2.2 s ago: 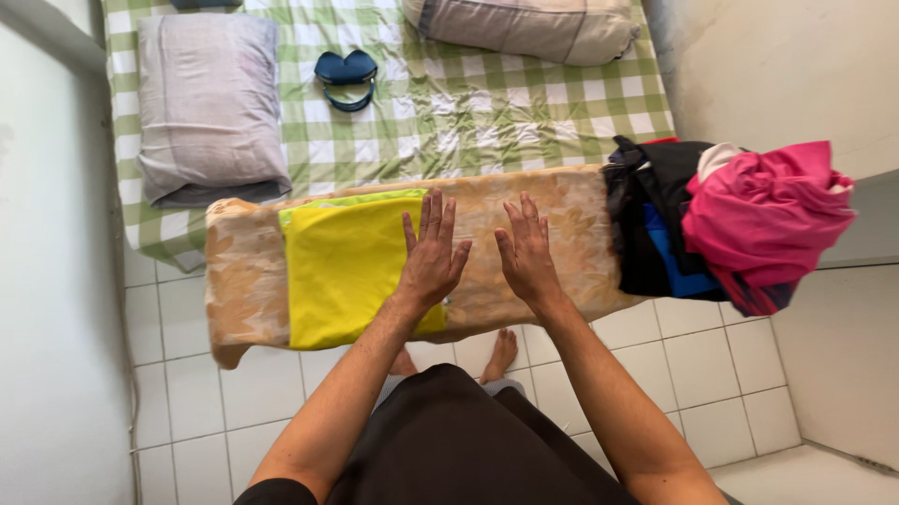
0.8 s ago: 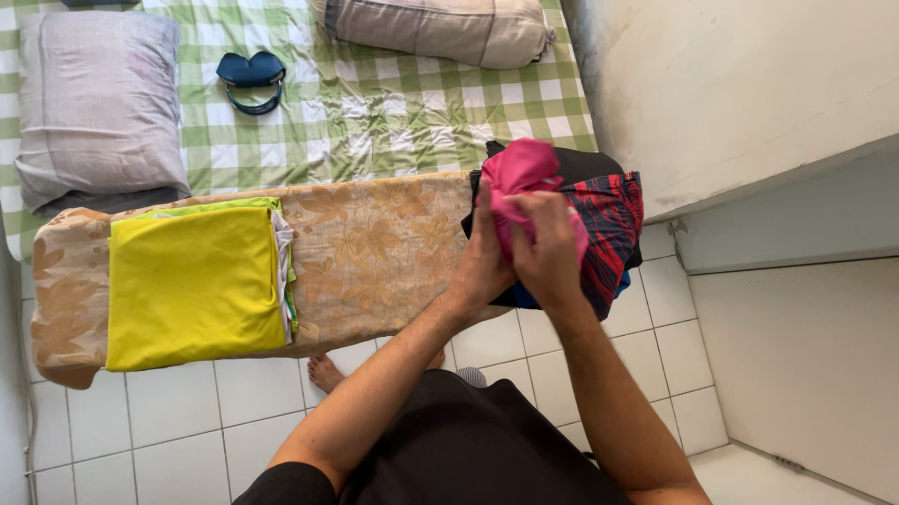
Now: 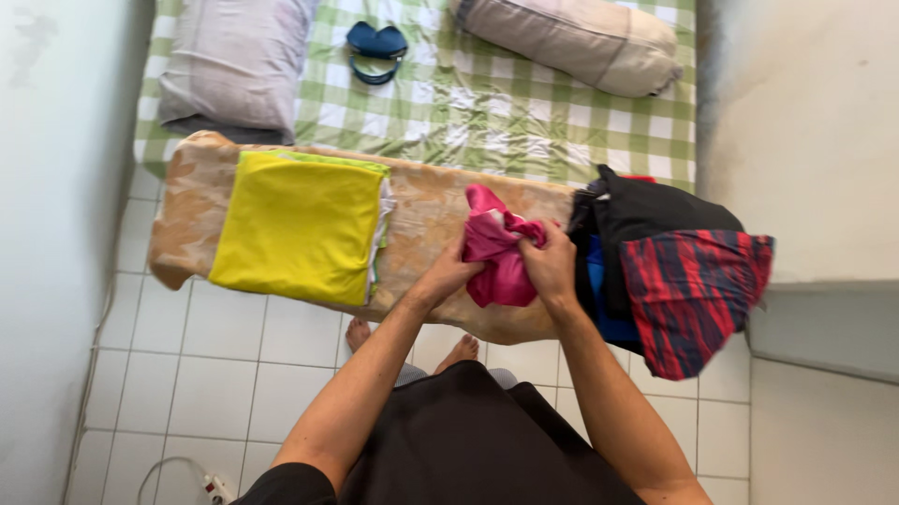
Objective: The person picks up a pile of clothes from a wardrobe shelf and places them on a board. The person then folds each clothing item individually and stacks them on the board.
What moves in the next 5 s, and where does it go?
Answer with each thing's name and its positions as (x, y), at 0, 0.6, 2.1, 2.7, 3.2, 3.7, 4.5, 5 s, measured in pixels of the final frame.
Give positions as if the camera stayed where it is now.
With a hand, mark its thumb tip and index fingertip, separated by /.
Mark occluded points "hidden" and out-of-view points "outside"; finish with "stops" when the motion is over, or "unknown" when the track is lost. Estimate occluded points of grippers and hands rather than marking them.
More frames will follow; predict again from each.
pink shirt with white trim: (501, 250) (486, 239) (453, 222) (453, 222) (453, 222) (453, 222) (462, 229) (470, 235)
folded clothes stack with yellow top: (302, 227) (302, 227) (310, 230) (235, 207) (208, 206) (189, 200) stops
left hand: (483, 261)/(481, 225) (307, 210)/(310, 195) (271, 219)/(273, 192) (195, 196)/(193, 166) (177, 200)/(174, 177) (222, 203)/(211, 169) (315, 210)/(308, 174) (408, 237)/(412, 213)
right hand: (516, 234)/(519, 222) (448, 223)/(467, 199) (363, 212)/(383, 200) (299, 198)/(325, 183) (270, 192)/(303, 177) (262, 207)/(279, 166) (432, 231)/(442, 211) (491, 248)/(506, 239)

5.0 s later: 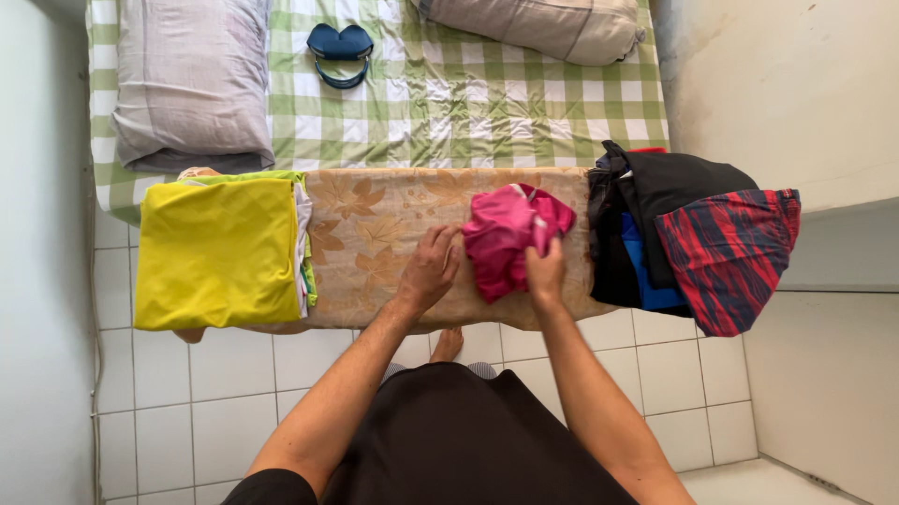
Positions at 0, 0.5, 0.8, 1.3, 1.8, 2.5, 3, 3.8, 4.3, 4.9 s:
pink shirt with white trim: (514, 236) (446, 242) (438, 245) (469, 229) (457, 244) (461, 242) (455, 226) (465, 222) stops
left hand: (457, 248)/(456, 223) (389, 234)/(405, 224) (362, 245)/(356, 246) (374, 254)/(369, 237) (337, 265)/(317, 248) (398, 227)/(390, 219) (315, 183)/(315, 178) (359, 258)/(350, 244) (328, 257)/(304, 240) (342, 259)/(352, 269)
right hand: (529, 243)/(540, 232) (486, 247)/(478, 240) (478, 234)/(521, 211) (570, 217)/(571, 219) (577, 237)/(576, 218) (548, 197)/(539, 177) (584, 185)/(584, 178) (552, 264)/(551, 251) (559, 269)/(563, 264) (383, 213)/(385, 206)

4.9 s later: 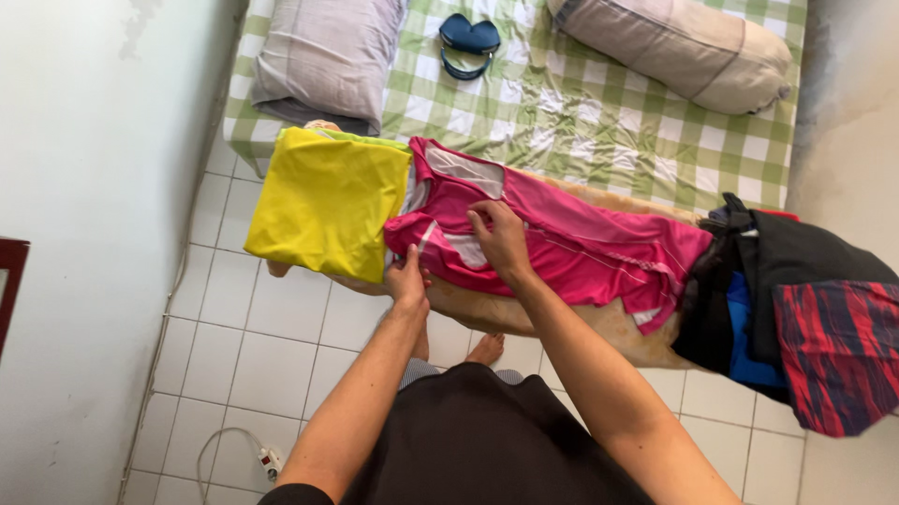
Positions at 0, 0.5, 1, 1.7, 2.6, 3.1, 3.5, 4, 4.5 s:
pink shirt with white trim: (545, 244) (548, 242) (525, 240) (473, 238) (488, 234) (486, 239) (486, 239) (467, 240) (475, 238)
left hand: (413, 246)/(419, 258) (437, 252)/(435, 260) (407, 258)/(398, 232) (337, 246)/(294, 221) (486, 285)/(491, 250) (502, 279)/(505, 242) (505, 282)/(502, 239) (505, 284)/(506, 240) (509, 285)/(510, 241)
right hand: (470, 214)/(474, 208) (431, 185)/(435, 178) (430, 174)/(426, 171) (551, 261)/(553, 252) (644, 318)/(649, 309) (553, 264)/(573, 238) (603, 263)/(632, 245) (623, 240)/(632, 238) (636, 221)/(649, 206)

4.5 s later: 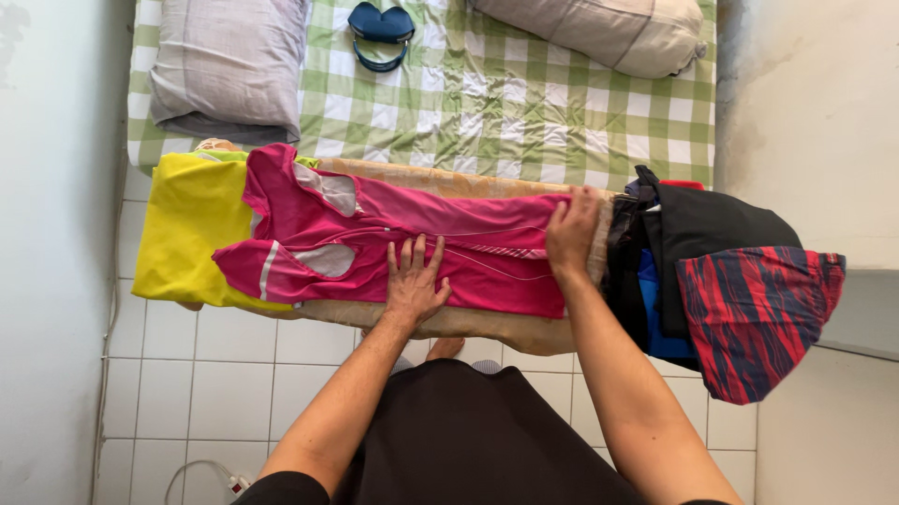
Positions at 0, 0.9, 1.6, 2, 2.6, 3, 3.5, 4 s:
pink shirt with white trim: (405, 238) (415, 239) (408, 240) (361, 228) (366, 230) stops
left hand: (446, 282)/(440, 237) (391, 248)/(369, 223) (433, 254)/(429, 230) (369, 215)/(412, 215) (399, 237)/(387, 223) (416, 250)/(402, 245) (399, 248)/(390, 242) (460, 287)/(467, 280)
right hand: (563, 203)/(574, 186) (560, 247)/(605, 248) (556, 240)/(560, 232) (400, 247)/(419, 223) (462, 254)/(463, 246) (459, 258)/(464, 252) (467, 246)/(472, 247) (496, 191)/(486, 183)

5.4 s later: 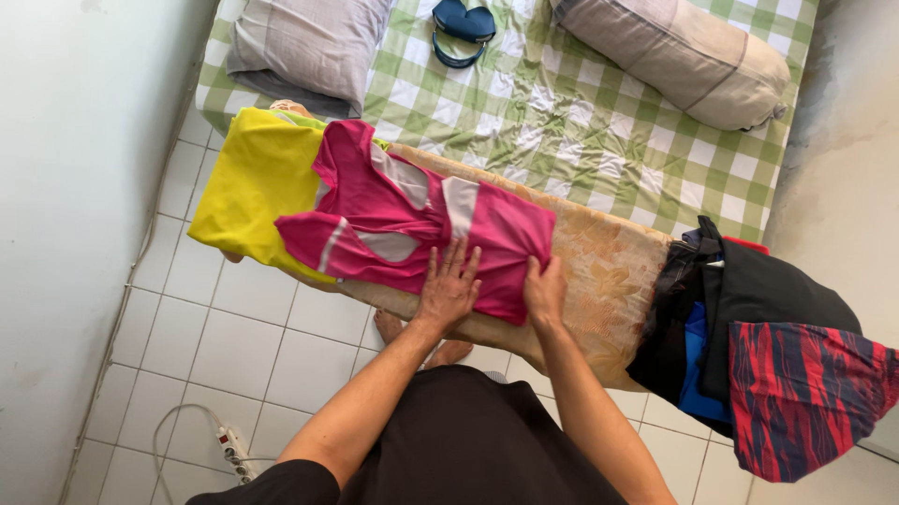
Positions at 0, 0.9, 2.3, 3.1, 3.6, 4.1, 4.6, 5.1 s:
pink shirt with white trim: (421, 227) (518, 264) (502, 259) stops
left hand: (476, 280)/(475, 245) (436, 243)/(432, 222) (436, 158)/(428, 144) (402, 192)/(407, 188) (393, 250)/(401, 236) (385, 240)/(386, 231) (370, 241)/(372, 227) (386, 249)/(368, 232)
right hand: (531, 255)/(540, 261) (623, 297)/(635, 301) (544, 271)/(559, 242) (481, 279)/(481, 254) (431, 268)/(418, 243) (475, 287)/(476, 261) (575, 315)/(588, 300) (597, 310)/(630, 297)

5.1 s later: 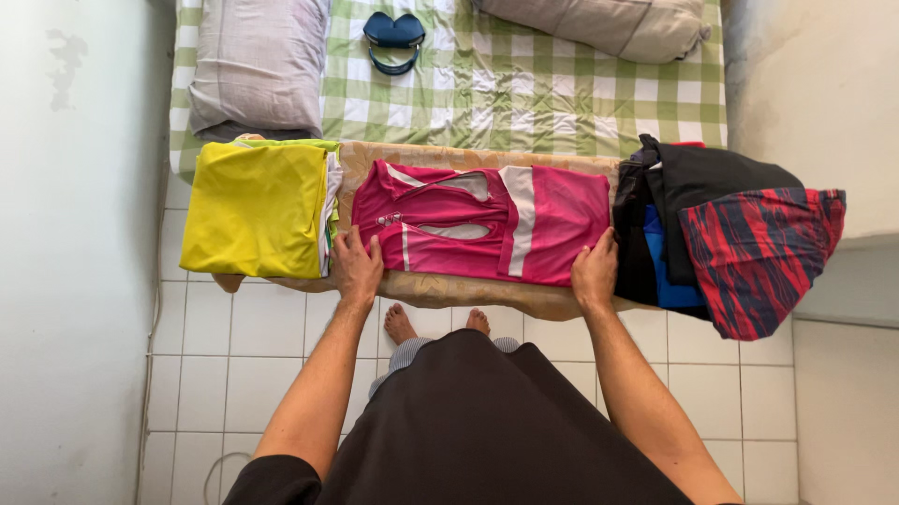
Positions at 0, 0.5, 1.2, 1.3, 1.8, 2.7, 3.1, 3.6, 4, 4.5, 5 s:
pink shirt with white trim: (482, 222) (482, 220) (486, 221) (480, 219) (443, 210) (429, 215) (435, 220) (432, 211) stops
left hand: (376, 238)/(357, 227) (441, 237)/(429, 217) (510, 223)/(507, 207) (499, 221)/(499, 209) (380, 200)/(396, 200) (374, 231)/(366, 212) (391, 182)/(394, 177) (407, 185)/(416, 161) (384, 255)/(375, 262) (372, 262)/(371, 267) (376, 262)/(365, 249)
right hand: (585, 247)/(613, 227) (582, 240)/(603, 236) (579, 235)/(578, 226) (564, 226)/(562, 212) (392, 238)/(410, 204) (466, 179)/(463, 149) (495, 222)/(500, 218) (484, 252)/(500, 242) (481, 265)/(492, 265) (491, 262)/(493, 260) (491, 261)/(501, 247)

